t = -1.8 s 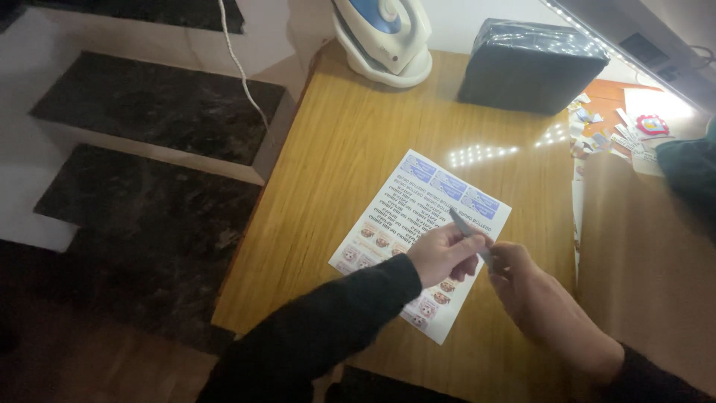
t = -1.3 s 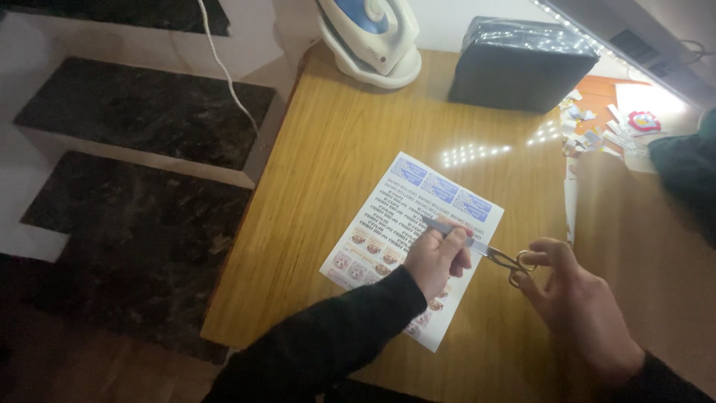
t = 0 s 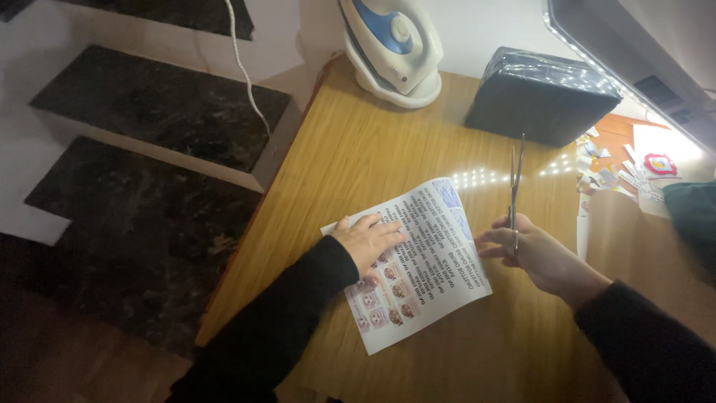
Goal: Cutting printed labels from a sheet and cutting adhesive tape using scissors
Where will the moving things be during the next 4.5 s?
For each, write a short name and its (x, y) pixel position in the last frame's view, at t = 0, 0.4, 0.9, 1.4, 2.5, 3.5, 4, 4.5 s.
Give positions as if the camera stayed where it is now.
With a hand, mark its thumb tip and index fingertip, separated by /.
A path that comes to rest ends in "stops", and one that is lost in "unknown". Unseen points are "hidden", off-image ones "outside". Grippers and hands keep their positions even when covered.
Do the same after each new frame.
printed label sheet: (412, 266) (404, 266) (426, 255) (417, 251) (413, 247) stops
metal scissors: (514, 199) (507, 192) (492, 194) (568, 243) (557, 316) stops
left hand: (376, 285)/(404, 236) (400, 268)/(403, 239) (446, 210)/(414, 163) (432, 193)/(434, 187) stops
right hand: (483, 233)/(491, 226) (467, 220)/(473, 216) (474, 236)/(492, 212) (544, 277)/(574, 280) (550, 363)/(574, 367) (551, 363)/(564, 369) stops

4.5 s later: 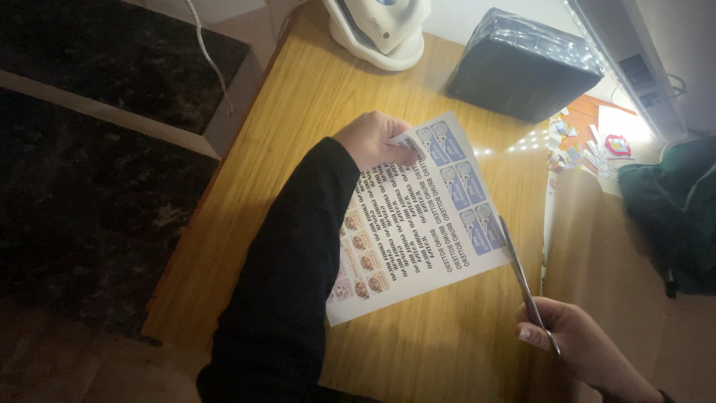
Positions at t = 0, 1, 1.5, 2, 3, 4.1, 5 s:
printed label sheet: (405, 222) (404, 222) (405, 223) (407, 226) (411, 228) (415, 235) (412, 239)
metal scissors: (522, 283) (521, 282) (516, 279) (514, 268) (514, 273) (521, 300) (503, 254)
left hand: (417, 162)/(420, 156) (417, 161)/(424, 157) (421, 163)/(420, 160) (425, 168)/(429, 163) (427, 169)/(433, 165) (428, 177)/(436, 174) (430, 184)/(438, 179)
right hand: (515, 331)/(523, 334) (510, 331)/(528, 338) (510, 330)/(519, 338) (504, 314)/(514, 321) (498, 311)/(514, 321) (510, 306)/(523, 307) (475, 305)/(468, 283)

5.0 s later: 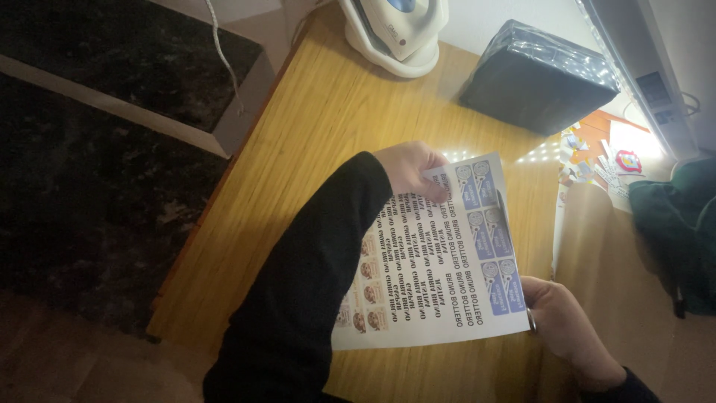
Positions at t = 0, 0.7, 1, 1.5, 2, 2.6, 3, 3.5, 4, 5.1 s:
printed label sheet: (425, 255) (429, 262) (431, 264) (431, 266) (431, 268) (425, 257) (425, 232) stops
metal scissors: (517, 274) (517, 262) (512, 238) (512, 238) (509, 228) (529, 235) (579, 315) (547, 325) (542, 317) (539, 314)
left hand: (447, 200)/(455, 195) (451, 209)/(458, 206) (452, 211)/(460, 209) (452, 213)/(459, 211) (452, 217)/(459, 214) (451, 207)/(458, 203) (446, 172)/(448, 164) stops
right hand: (486, 326)/(479, 302) (485, 318)/(476, 295) (480, 314)/(473, 290) (479, 310)/(476, 298) (475, 300)/(472, 290) (508, 271)/(516, 294) (561, 362)/(558, 356) (529, 372)/(558, 374) (524, 365)/(547, 374) (523, 360)/(544, 376)

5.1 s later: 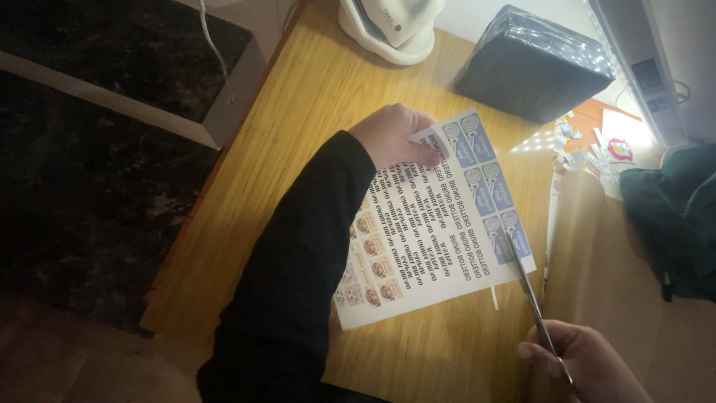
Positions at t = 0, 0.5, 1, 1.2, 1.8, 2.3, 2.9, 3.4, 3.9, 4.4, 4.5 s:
printed label sheet: (421, 222) (421, 222) (423, 231) (423, 232) (424, 233) (425, 241) (424, 244) (423, 247) stops
metal scissors: (533, 302) (532, 302) (528, 295) (525, 289) (523, 287) (519, 282) (517, 276) (514, 273) (507, 245) (509, 252) (509, 251)
left hand: (440, 163)/(447, 154) (441, 164)/(447, 156) (443, 170)/(451, 164) (446, 173)/(452, 165) (447, 175)/(454, 164) (451, 182)/(458, 174) (451, 183)/(458, 177) (452, 187)/(456, 182) (454, 191)/(459, 184) stops
right hand: (518, 348)/(538, 363) (519, 353)/(543, 365) (512, 338)/(505, 348) (509, 335)/(536, 347) (507, 332)/(530, 349) (502, 325)/(501, 328) (498, 315)/(492, 316) (511, 325)/(531, 323) (511, 318)/(524, 316) (499, 304)/(489, 308) (511, 310)/(504, 314)

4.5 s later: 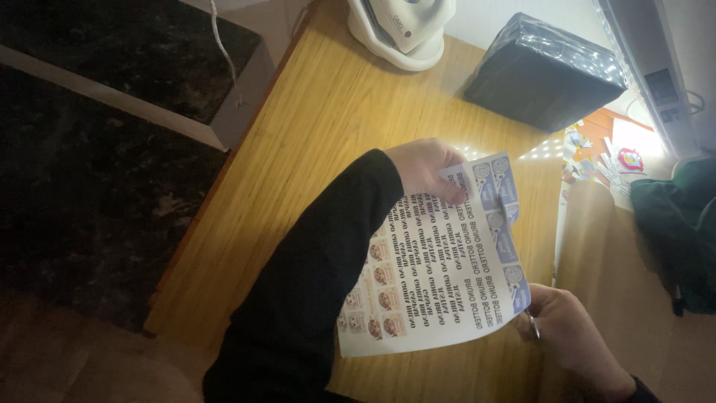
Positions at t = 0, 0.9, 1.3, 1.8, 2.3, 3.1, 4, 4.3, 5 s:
printed label sheet: (432, 260) (432, 273) (435, 276) (431, 276) (417, 248) (381, 191) (383, 197) (388, 195) (378, 206)
metal scissors: (517, 260) (516, 254) (515, 251) (512, 247) (555, 233) (533, 237) (646, 156) (670, 125) (496, 241)
thin white paper strip: (502, 313) (502, 313) (502, 313) (502, 313) (502, 313) (511, 238) hidden hidden (659, 215)
left hand: (466, 202)/(470, 197) (469, 213)/(477, 208) (468, 214)/(474, 210) (467, 216)/(470, 212) (427, 173)/(429, 161) (358, 124)/(351, 113) (359, 136)/(350, 122) (357, 137)/(350, 120) (347, 142)/(348, 114)
right hand: (518, 320)/(511, 324) (486, 320)/(479, 295) (482, 316)/(476, 300) (492, 307)/(479, 294) (527, 267)/(551, 272) (543, 275)/(553, 263) (664, 201)/(679, 193) (666, 178)/(683, 175) (507, 280)/(528, 259)

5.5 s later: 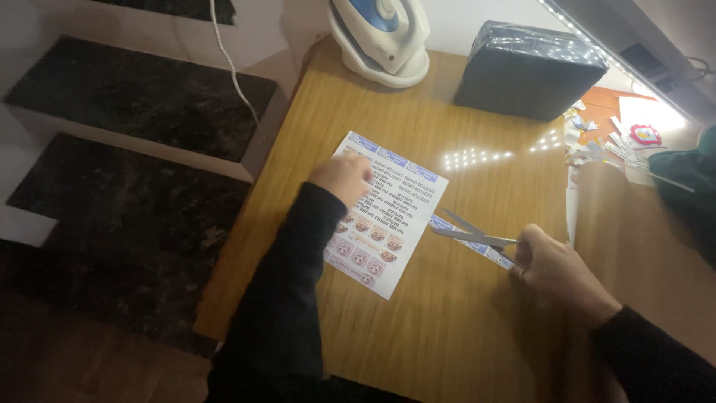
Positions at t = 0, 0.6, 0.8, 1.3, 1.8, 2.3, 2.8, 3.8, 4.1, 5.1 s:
metal scissors: (483, 238) (556, 227) (558, 224) (607, 204) (583, 189) (588, 255) (569, 249) (566, 245) (588, 220) (568, 253)
strip of blue labels: (472, 243) (507, 254) (510, 254) (533, 245) (553, 233) (551, 196) (547, 198) (544, 196) (546, 202) (534, 183)
small white paper offcut: hidden hidden hidden hidden hidden hidden hidden (567, 199) (551, 206) (499, 225)
left hand: (363, 185)/(366, 183) (480, 236)/(480, 234) (481, 241)/(481, 240) (502, 248)/(506, 240) (553, 242)/(543, 248) (546, 205)/(547, 205) (543, 210)/(547, 207) (540, 211)/(541, 213) (551, 210)/(548, 211) (526, 194)/(531, 194)
right hand: (518, 267)/(526, 264) (573, 268)/(593, 259) (570, 264)/(592, 256) (577, 245)/(617, 246) (557, 247)/(583, 242) (584, 309)/(556, 294) (559, 302)/(552, 292) (544, 294)/(547, 302) (557, 267)/(552, 261) (541, 299)/(551, 304)

